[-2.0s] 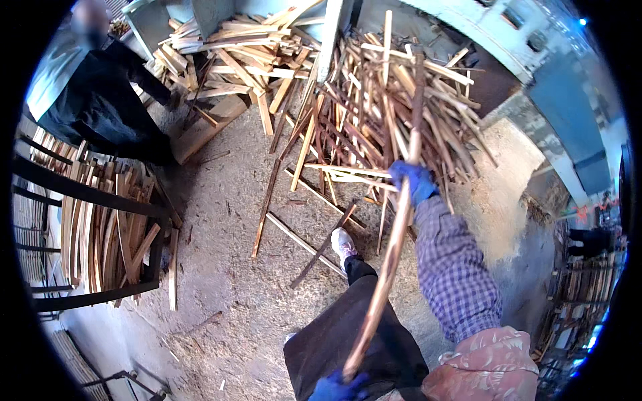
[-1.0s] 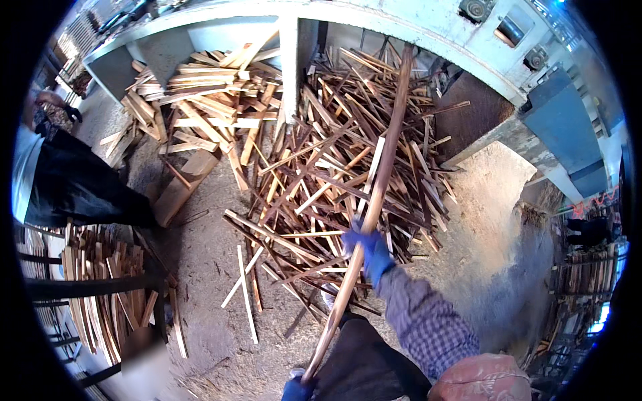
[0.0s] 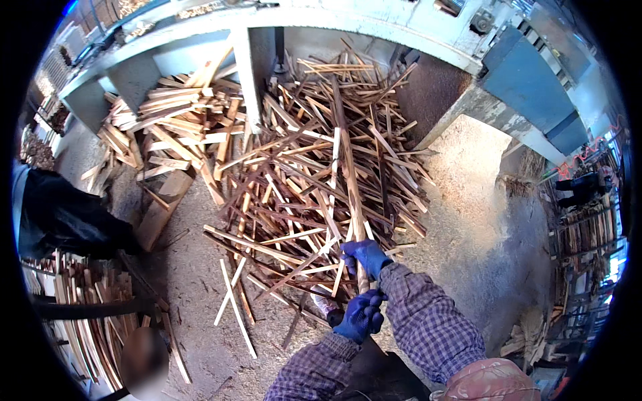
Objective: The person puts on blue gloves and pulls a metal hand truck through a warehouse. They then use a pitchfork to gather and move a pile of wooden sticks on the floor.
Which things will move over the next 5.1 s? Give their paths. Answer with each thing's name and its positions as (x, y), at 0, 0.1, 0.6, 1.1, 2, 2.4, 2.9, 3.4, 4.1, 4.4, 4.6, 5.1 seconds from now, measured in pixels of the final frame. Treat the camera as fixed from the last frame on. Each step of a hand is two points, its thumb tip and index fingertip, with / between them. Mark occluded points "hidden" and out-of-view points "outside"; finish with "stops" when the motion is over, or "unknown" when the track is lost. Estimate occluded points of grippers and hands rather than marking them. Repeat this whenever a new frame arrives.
pitchfork with long wooden handle: (350, 170) (349, 180) (356, 218) (340, 168) (311, 245) (310, 211) (272, 309) (319, 221) (307, 364) (299, 330) (310, 271) (318, 236)
pile of thin wooden sticks: (321, 175) (321, 175) (321, 175) (315, 184) (316, 187) (313, 192) (305, 193) (310, 192) (308, 197) (310, 203) (311, 196) (301, 203)
left hand: (378, 307)/(385, 301) (381, 321)/(385, 317) (382, 394)/(394, 388) (369, 326)/(385, 328) outside outside/(329, 399) outside outside outside outside outside outside
right hand: (342, 243)/(343, 250) (340, 257)/(341, 263) (340, 324)/(342, 335) (328, 194)/(330, 201) (304, 265)/(304, 272) (303, 247)/(300, 250) (283, 287)/(280, 295) (304, 262)/(305, 271) (301, 326)/(305, 338) (280, 340)/(285, 350) (293, 291)/(293, 299) (312, 240)/(313, 242)

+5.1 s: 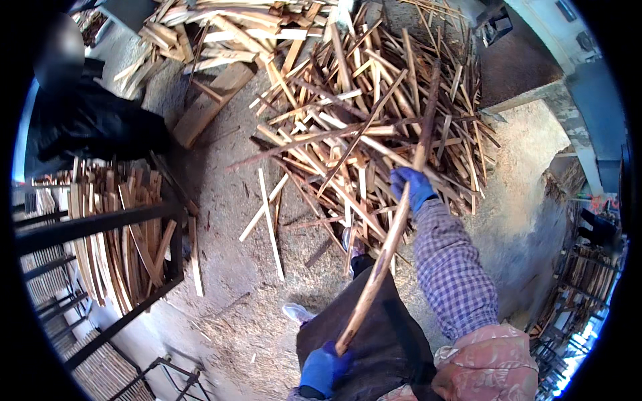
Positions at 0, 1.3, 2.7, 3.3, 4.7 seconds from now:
pitchfork with long wooden handle: (416, 165) (384, 212) (316, 306) (302, 350) (456, 169)
pile of thin wooden sticks: (371, 125) (363, 143) (346, 187) (337, 210) (352, 187)
left hand: (355, 357)/(341, 350) (313, 372)/(307, 377) outside outside (328, 352)/(328, 337)
right hand: (402, 168)/(400, 170) (366, 211)/(365, 219) (296, 312)/(300, 313) (285, 353)/(286, 354) (430, 199)/(426, 201)

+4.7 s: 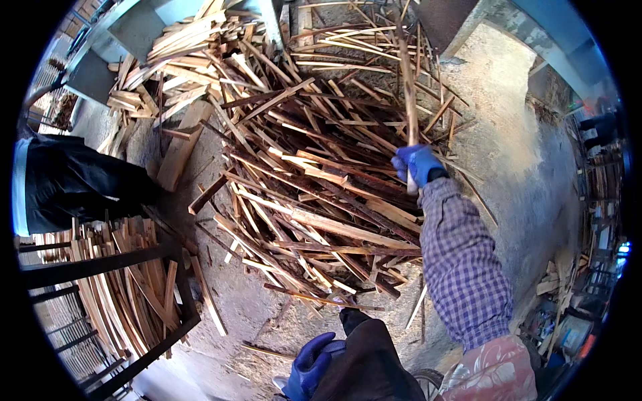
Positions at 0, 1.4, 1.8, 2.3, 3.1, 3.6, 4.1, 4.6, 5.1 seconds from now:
pitchfork with long wooden handle: (410, 105) (415, 284) (376, 238) (373, 236) (324, 369) (352, 303) (326, 400) outside (358, 324)
pile of thin wooden sticks: (321, 175) (321, 175) (321, 175) (322, 181) (315, 208) (324, 203) (318, 242) (310, 286) (316, 235)
left hand: (336, 351)/(334, 334) (374, 385)/(378, 378) (333, 392)/(340, 381) (339, 396)/(348, 395) outside outside outside outside outside/(288, 400)
right hand: (397, 147)/(396, 152) (346, 400)/(351, 389) (372, 314)/(379, 304) (370, 232)/(377, 226) (336, 345)/(340, 340) (357, 272)/(358, 275) (340, 364)/(340, 365) outside (331, 338)/(335, 333)

